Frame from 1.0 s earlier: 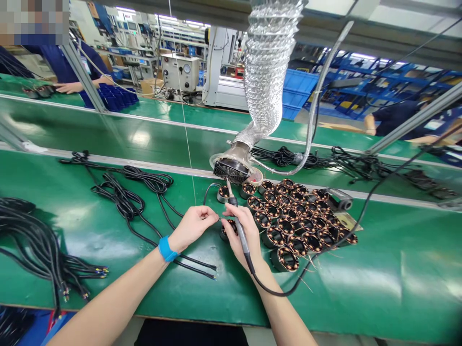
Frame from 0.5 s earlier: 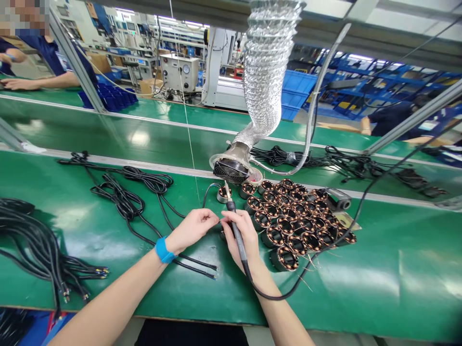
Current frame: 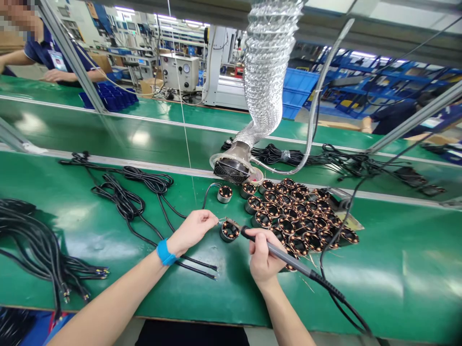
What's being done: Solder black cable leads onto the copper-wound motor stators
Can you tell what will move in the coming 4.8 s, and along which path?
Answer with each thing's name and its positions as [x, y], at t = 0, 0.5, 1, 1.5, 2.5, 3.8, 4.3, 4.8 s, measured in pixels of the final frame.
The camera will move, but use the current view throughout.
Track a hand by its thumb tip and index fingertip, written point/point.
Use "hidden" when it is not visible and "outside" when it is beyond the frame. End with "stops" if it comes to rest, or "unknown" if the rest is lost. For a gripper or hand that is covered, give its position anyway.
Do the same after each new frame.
soldering iron: [276, 253] [273, 253] [279, 250] [267, 244] [240, 242] [274, 273] [269, 272] [279, 268]
right hand: [258, 234]/[245, 231] [253, 235]/[239, 235] [262, 232]/[247, 232] [253, 228]/[242, 222] [227, 231]/[223, 221] [261, 249]/[245, 252] [257, 249]/[241, 255] [267, 246]/[247, 248]

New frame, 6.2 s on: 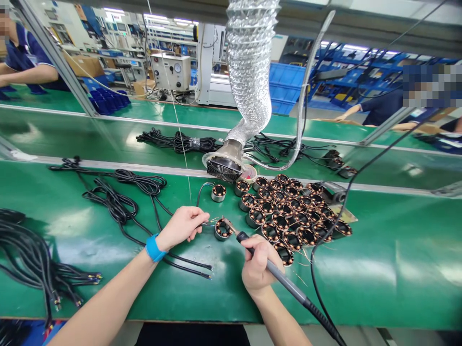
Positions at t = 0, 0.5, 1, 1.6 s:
soldering iron: [270, 266] [389, 280] [408, 218] [365, 203]
left hand: [212, 213]/[207, 224] [213, 223]/[203, 218] [215, 214]/[214, 231] [217, 220]/[211, 227]
right hand: [260, 244]/[241, 244] [377, 253]/[337, 244] [408, 204]/[385, 208] [360, 199]/[352, 200]

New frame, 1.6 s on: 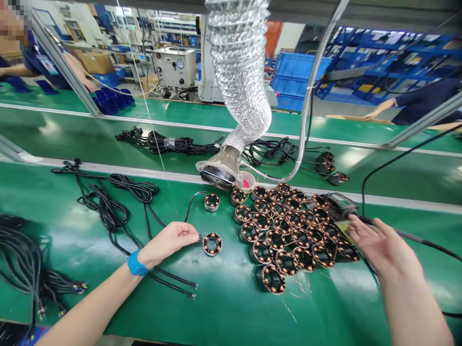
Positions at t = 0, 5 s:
soldering iron: [375, 225] [357, 212]
copper-wound stator: [212, 244] [162, 152]
bundle of black cables: [162, 143] [104, 136]
clear plastic wrap: [169, 143] [94, 135]
left hand: [201, 236]/[197, 242] [146, 145]/[141, 144]

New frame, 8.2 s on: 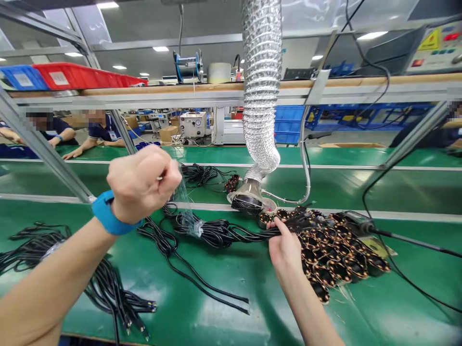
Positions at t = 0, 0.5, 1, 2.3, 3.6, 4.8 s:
bundle of black cables: [213, 232] [211, 236] [217, 238] [226, 237] [210, 237] [170, 220]
clear plastic wrap: [185, 213] [209, 202] [222, 196] [229, 169] [220, 191] [220, 191]
right hand: [276, 217]/[283, 220] [279, 223]/[286, 228] [269, 228]/[273, 225] [263, 238]/[258, 253] [261, 236]/[259, 249] [225, 213]/[222, 226]

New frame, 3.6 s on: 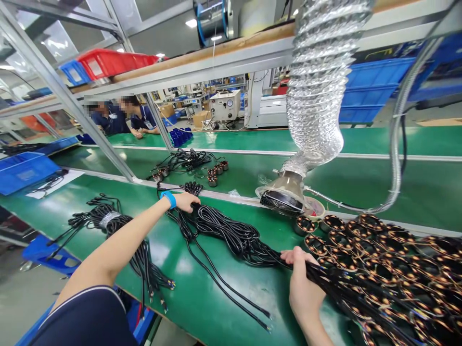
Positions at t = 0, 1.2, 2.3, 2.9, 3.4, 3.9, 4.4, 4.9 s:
bundle of black cables: [231, 234] [190, 210] [184, 213] [191, 215] [188, 215] [184, 213] [187, 220] [185, 228]
left hand: [190, 210]/[200, 207] [151, 194]/[153, 189] [199, 229]/[211, 225] [218, 249]/[212, 240] [236, 245]/[236, 243] [239, 224]/[243, 220] [183, 209]/[198, 200] [182, 216]/[192, 211]
right hand: [297, 249]/[291, 263] [249, 213]/[245, 227] [248, 233]/[245, 239] [247, 256]/[247, 255] [246, 266]/[245, 265] [244, 275]/[241, 275] [220, 237]/[226, 214] [222, 252]/[222, 249]

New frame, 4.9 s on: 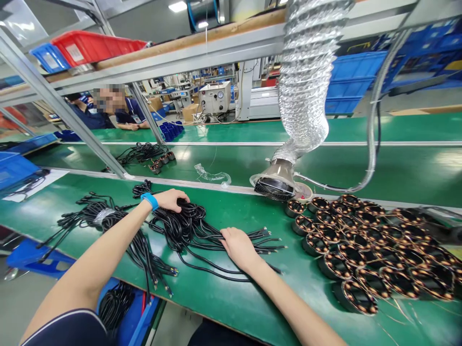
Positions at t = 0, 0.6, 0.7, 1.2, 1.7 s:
coiled black cable: hidden [194, 203] [194, 205] [198, 190] [193, 177]
left hand: [180, 209]/[189, 204] [185, 202]/[196, 198] [186, 204]/[198, 200] [194, 190]/[199, 188] [187, 176]/[189, 175]
right hand: [221, 238]/[221, 236] [197, 232]/[201, 226] [199, 230]/[201, 227] [194, 218]/[199, 214] [205, 235]/[210, 244]

